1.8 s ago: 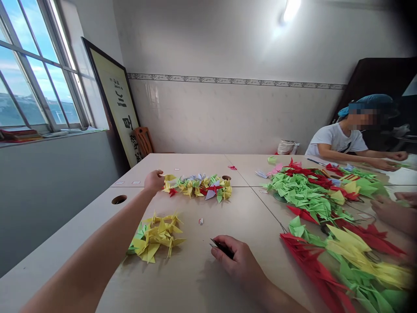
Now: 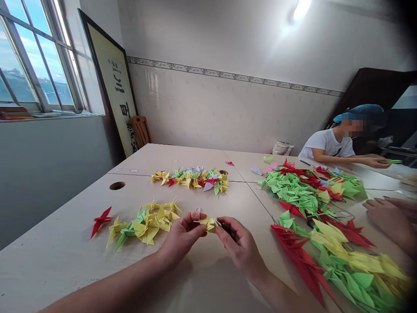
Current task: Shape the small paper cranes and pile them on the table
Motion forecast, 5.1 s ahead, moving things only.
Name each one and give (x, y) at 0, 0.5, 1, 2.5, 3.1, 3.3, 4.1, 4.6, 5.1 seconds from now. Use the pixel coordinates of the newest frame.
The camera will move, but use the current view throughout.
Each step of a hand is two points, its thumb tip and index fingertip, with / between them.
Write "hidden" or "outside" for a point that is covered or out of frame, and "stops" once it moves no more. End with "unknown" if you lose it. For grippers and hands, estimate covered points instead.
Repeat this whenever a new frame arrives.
black tweezers: (228, 230) (223, 234) (227, 230) (222, 233) (219, 235) (219, 232) (227, 230) (221, 237) (226, 233)
yellow paper crane: hidden hidden hidden hidden hidden (162, 175) (201, 217) (205, 229) (205, 227)
left hand: (209, 225)/(206, 219) (210, 225)/(206, 219) (203, 220)/(201, 212) (205, 225)/(203, 221) (159, 195)/(164, 184) (158, 177)/(161, 177) (200, 213)/(196, 217) (202, 224)/(199, 227) (204, 225)/(198, 228)
right hand: (218, 228)/(214, 222) (214, 231)/(210, 238) (218, 226)/(215, 224) (213, 228)/(211, 235) (210, 231)/(208, 234) (210, 231)/(207, 235) (219, 228)/(214, 224) (214, 237)/(207, 232) (216, 232)/(212, 228)

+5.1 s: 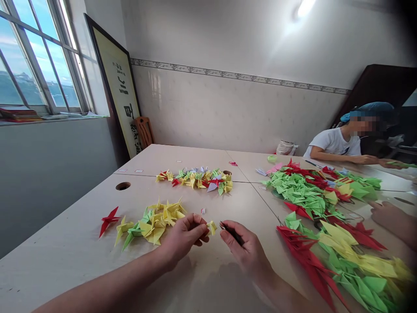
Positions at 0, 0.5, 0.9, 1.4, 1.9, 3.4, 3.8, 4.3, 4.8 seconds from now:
black tweezers: (232, 233) (235, 257) (226, 233) (225, 244) (223, 242) (220, 244) (236, 227) (220, 234) (219, 233)
yellow paper crane: (211, 227) (218, 232) (209, 224) (210, 230) (182, 202) hidden hidden hidden hidden
red paper crane: (175, 183) (175, 183) (175, 183) (175, 183) (175, 183) hidden (205, 216) (209, 233) (210, 237)
left hand: (211, 225)/(204, 228) (214, 237)/(215, 227) (212, 230)/(209, 227) (213, 235)/(209, 229) (187, 204)/(189, 199) (180, 176)/(178, 178) (203, 216)/(210, 217) (208, 230)/(219, 220) (210, 233)/(220, 230)
right hand: (222, 232)/(218, 227) (220, 236)/(220, 240) (219, 233)/(215, 234) (215, 242)/(211, 250) (213, 241)/(209, 245) (211, 247)/(208, 249) (227, 224)/(221, 220) (221, 238)/(215, 229) (221, 237)/(213, 231)

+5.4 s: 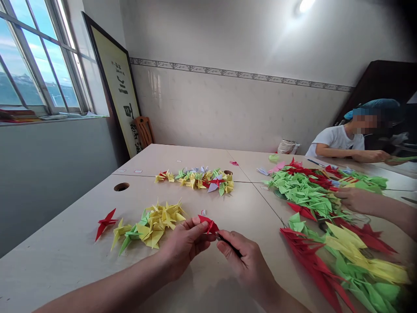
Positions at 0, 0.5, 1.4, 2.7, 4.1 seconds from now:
red paper crane: (209, 225) (208, 227) (162, 205) stops
yellow paper crane: hidden hidden hidden (172, 176) (212, 227)
left hand: (211, 222)/(207, 226) (212, 227)/(205, 228) (157, 201)/(165, 201) (172, 173)/(171, 170) (211, 231)/(207, 223)

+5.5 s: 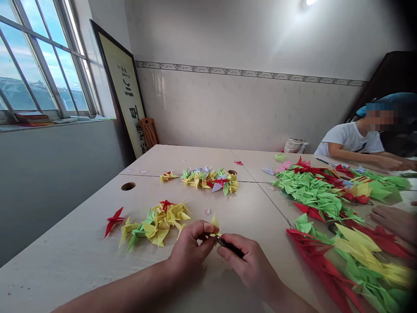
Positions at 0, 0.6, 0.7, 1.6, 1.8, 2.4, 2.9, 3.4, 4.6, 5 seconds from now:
black tweezers: (230, 248) (232, 241) (232, 240) (228, 241) (228, 239) (235, 239) (235, 239) (232, 245) stops
yellow paper crane: (214, 228) (189, 198) (178, 186) hidden hidden hidden hidden hidden hidden hidden
yellow paper crane: (164, 177) (164, 177) (164, 177) (165, 176) (161, 171) (214, 222) (217, 224) (214, 226) (213, 232) (203, 215)
left hand: (217, 239)/(218, 237) (193, 199)/(195, 198) (182, 191)/(183, 194) (166, 173)/(163, 175) (165, 171)/(161, 171) (215, 222)/(206, 223) (218, 225)/(212, 226) (221, 231)/(214, 232) (213, 238)/(213, 243) (199, 222)/(202, 227)
right hand: (220, 248)/(221, 257) (221, 240)/(219, 242) (220, 241)/(218, 242) (217, 243)/(216, 244) (218, 241)/(216, 243) (224, 236)/(219, 236) (224, 234)/(219, 239) (223, 245)/(218, 237) (220, 245)/(216, 243) (220, 245)/(217, 242)

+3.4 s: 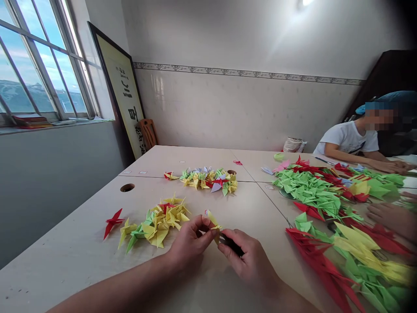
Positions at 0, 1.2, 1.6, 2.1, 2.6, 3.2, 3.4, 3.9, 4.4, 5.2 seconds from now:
black tweezers: (231, 244) (230, 243) (230, 243) (228, 251) (228, 248) (226, 249) (225, 248) (224, 247) (237, 233) (236, 235)
yellow paper crane: (214, 225) (212, 232) (203, 215) (212, 239) (214, 233) (192, 223) (190, 225) (190, 225) hidden hidden
yellow paper crane: (173, 177) (173, 177) (173, 177) (173, 177) (173, 177) (173, 177) (174, 177) (174, 177) (221, 217) (216, 223)
left hand: (220, 230)/(214, 232) (212, 238)/(212, 242) (199, 222)/(201, 227) (205, 243)/(212, 242) (210, 240)/(214, 240) (182, 223)/(192, 225) (176, 189)/(181, 188) (180, 175)/(178, 172) (221, 217)/(217, 214) (217, 220)/(211, 213)
right hand: (223, 245)/(217, 237) (220, 244)/(216, 243) (219, 245)/(216, 242) (218, 253)/(213, 246) (218, 246)/(214, 245) (215, 250)/(212, 244) (215, 251)/(212, 245) (214, 249)/(210, 243) (229, 229)/(223, 234) (227, 230)/(225, 240)

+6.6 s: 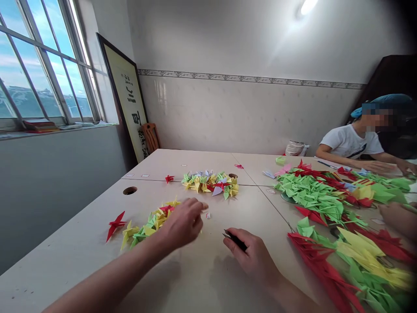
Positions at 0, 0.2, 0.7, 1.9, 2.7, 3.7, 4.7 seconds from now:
red paper crane: (169, 178) (169, 178) (169, 178) (222, 227) (217, 220) (171, 208) (179, 200)
left hand: (195, 216)/(208, 209) (176, 202)/(186, 196) (166, 179)/(168, 174) (225, 231)/(226, 234) (218, 220)/(216, 219) (173, 200)/(171, 203) (195, 180)/(192, 178)

